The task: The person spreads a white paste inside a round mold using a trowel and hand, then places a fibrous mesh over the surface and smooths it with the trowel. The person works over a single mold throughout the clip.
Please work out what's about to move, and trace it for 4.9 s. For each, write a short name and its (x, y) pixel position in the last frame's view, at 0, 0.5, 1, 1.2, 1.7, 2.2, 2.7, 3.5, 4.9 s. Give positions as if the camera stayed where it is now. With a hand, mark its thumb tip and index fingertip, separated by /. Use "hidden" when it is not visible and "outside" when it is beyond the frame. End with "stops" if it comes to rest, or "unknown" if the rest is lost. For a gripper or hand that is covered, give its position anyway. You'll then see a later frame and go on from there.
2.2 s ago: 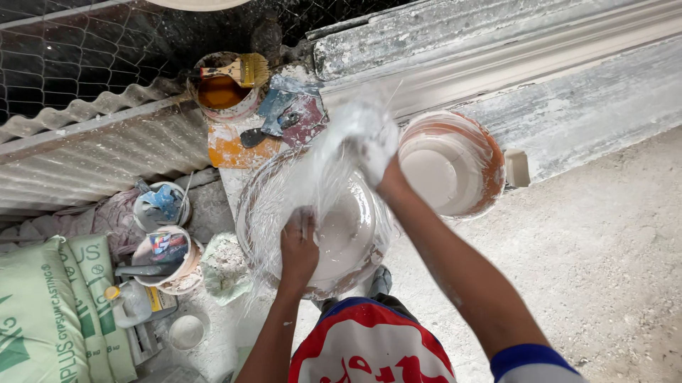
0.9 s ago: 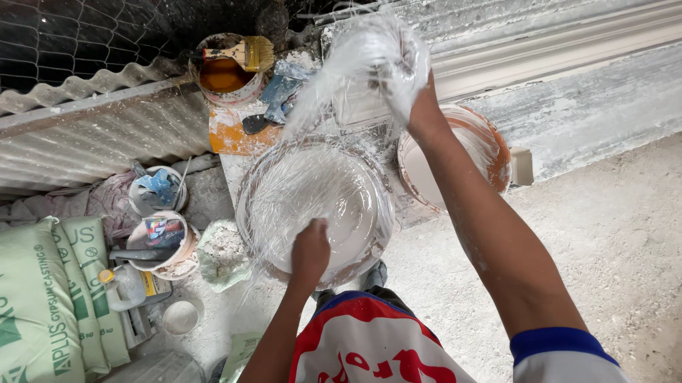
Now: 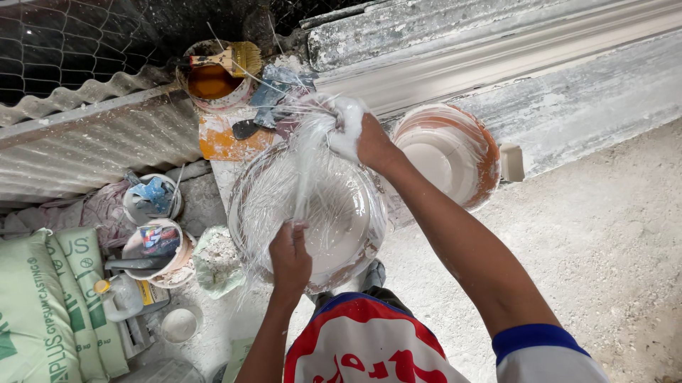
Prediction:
bunch of white fiberglass strands: (312, 144) (338, 136) (349, 109) (353, 79) (335, 105) (311, 173) (337, 113) (315, 160) (326, 114)
left hand: (299, 224)/(307, 226) (316, 225)/(323, 225) (301, 245)/(307, 246) (314, 256)/(317, 256) (317, 253)/(312, 243) (300, 219)/(307, 213) (301, 242)/(302, 240) (249, 217)/(244, 195) (264, 246)/(265, 241)
right hand: (330, 133)/(306, 101) (352, 115)/(350, 98) (369, 72)/(362, 61) (396, 32)/(390, 20) (361, 60)/(344, 50) (314, 159)/(307, 146) (365, 85)/(354, 75) (317, 140)/(307, 142) (341, 110)/(331, 98)

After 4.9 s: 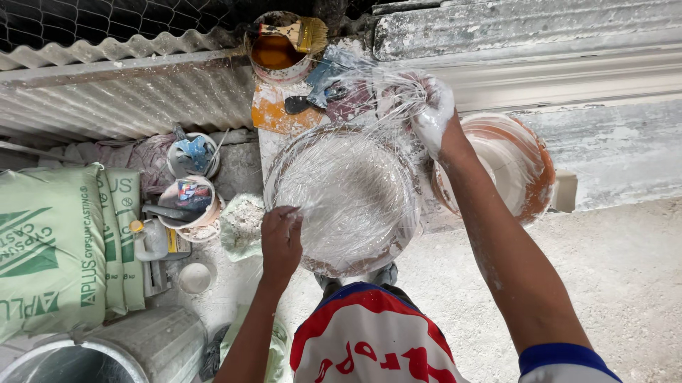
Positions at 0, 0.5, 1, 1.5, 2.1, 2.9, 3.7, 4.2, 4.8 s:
bunch of white fiberglass strands: (382, 101) (395, 110) (357, 159) (338, 174) (346, 171) (340, 196) stops
left hand: (299, 216)/(300, 212) (293, 211)/(294, 217) (283, 212)/(260, 199) (315, 191)/(312, 179) (313, 192)/(299, 167) (342, 238)/(344, 222) (255, 206)/(263, 203) (280, 193)/(284, 187) (342, 192)/(332, 175)
right hand: (403, 97)/(395, 83) (408, 105)/(406, 79) (371, 138)/(365, 128) (349, 182)/(335, 158) (366, 162)/(354, 148) (360, 127)/(352, 107) (318, 158)/(315, 173) (386, 134)/(362, 130) (425, 155)/(419, 147)

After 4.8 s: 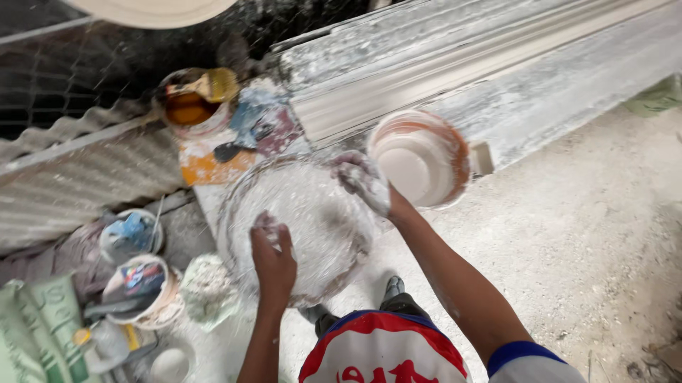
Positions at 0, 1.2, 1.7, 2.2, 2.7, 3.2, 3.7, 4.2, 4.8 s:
small rectangular plaster-coated scoop: (482, 159) (523, 137) (432, 143) (416, 160) (411, 161) (423, 145) (402, 181) (257, 279) (235, 298)
left hand: (283, 228)/(270, 216) (505, 149)/(492, 145) (430, 142)/(404, 152) (407, 177)/(398, 160) (414, 182)/(387, 164) (417, 162)/(401, 155) (397, 205)/(378, 192) (244, 305)/(234, 285) (223, 320)/(219, 304)
right hand: (347, 169)/(339, 163) (576, 172)/(557, 171) (549, 157)/(528, 158) (543, 165)/(524, 165) (537, 167)/(519, 167) (532, 161)/(520, 162) (520, 154)/(509, 157) (433, 210)/(422, 209) (361, 240)/(352, 236)

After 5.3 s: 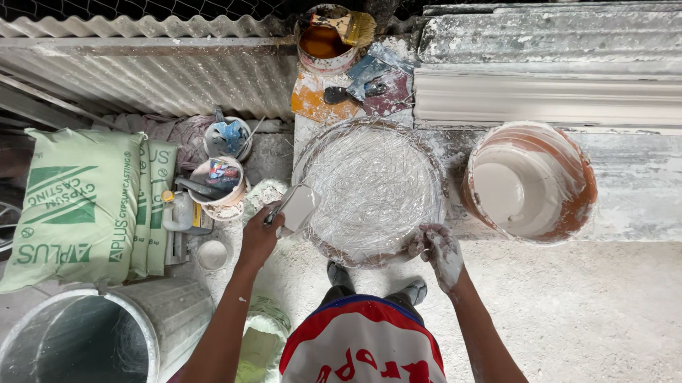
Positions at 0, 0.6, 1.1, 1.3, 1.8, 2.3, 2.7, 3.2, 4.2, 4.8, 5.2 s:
small rectangular plaster-coated scoop: (297, 207) (301, 165) (332, 133) (352, 132) (402, 161) (399, 212) (363, 227) (316, 197) (388, 200) (369, 185) (377, 186)
left hand: (282, 215)/(280, 204) (284, 169)/(282, 158) (317, 132)/(315, 122) (338, 130)/(337, 120) (390, 159)/(389, 148) (385, 211)/(384, 198) (349, 231)/(346, 216) (304, 202)/(299, 186) (375, 210)/(371, 189) (375, 197)/(370, 175) (375, 202)/(366, 181)
right hand: (432, 233)/(423, 228) (436, 235)/(429, 229) (446, 246)/(438, 240) (449, 246)/(441, 240) (455, 247)/(447, 242) (456, 248)/(449, 243) (449, 241)/(440, 236) (451, 238)/(442, 233) (463, 243)/(454, 239) (459, 237)/(450, 233) (460, 238)/(450, 234)

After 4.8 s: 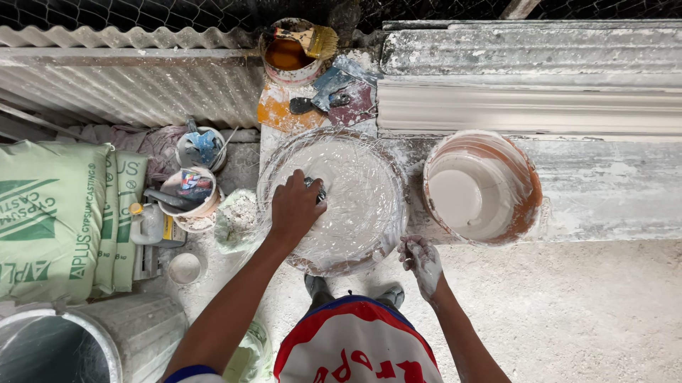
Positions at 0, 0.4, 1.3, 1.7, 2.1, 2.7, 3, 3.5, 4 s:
small rectangular plaster-coated scoop: (319, 195) (328, 195) (328, 194) (398, 201) (594, 286) (553, 221) (553, 213) stops
left hand: (326, 207)/(320, 185) (327, 212)/(318, 190) (327, 231)/(324, 208) (370, 207)/(369, 200) (556, 277)/(549, 277) (541, 235)/(524, 227) (531, 293)/(523, 281) (266, 266)/(262, 259) (245, 213)/(246, 207)
right hand: (412, 244)/(404, 240) (414, 244)/(406, 241) (415, 243)/(407, 239) (464, 253)/(455, 247) (614, 355)/(611, 345) (631, 368)/(624, 357) (611, 325)/(603, 306) (374, 246)/(366, 230) (310, 211)/(317, 183)

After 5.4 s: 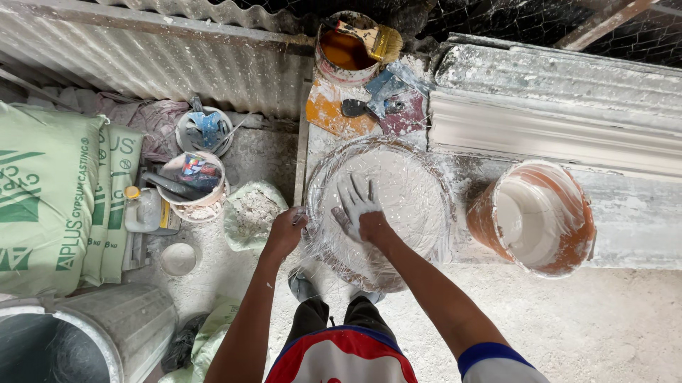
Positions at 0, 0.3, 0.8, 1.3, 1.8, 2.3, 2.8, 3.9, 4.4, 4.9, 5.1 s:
left hand: (306, 218)/(305, 210) (306, 220)/(305, 213) (305, 222)/(304, 217) (305, 222)/(304, 214) (307, 223)/(305, 216) (308, 224)/(307, 217) (309, 223)/(306, 218) (328, 304)/(317, 295) (354, 294)/(340, 289) stops
right hand: (335, 212)/(342, 181) (346, 202)/(353, 172) (365, 186)/(376, 159) (382, 188)/(406, 163) (395, 199)/(419, 180) (395, 218)/(421, 199) (396, 225)/(422, 204) (379, 269)/(364, 246) (377, 279)/(351, 260) (361, 264)/(335, 246) (357, 262)/(331, 245)

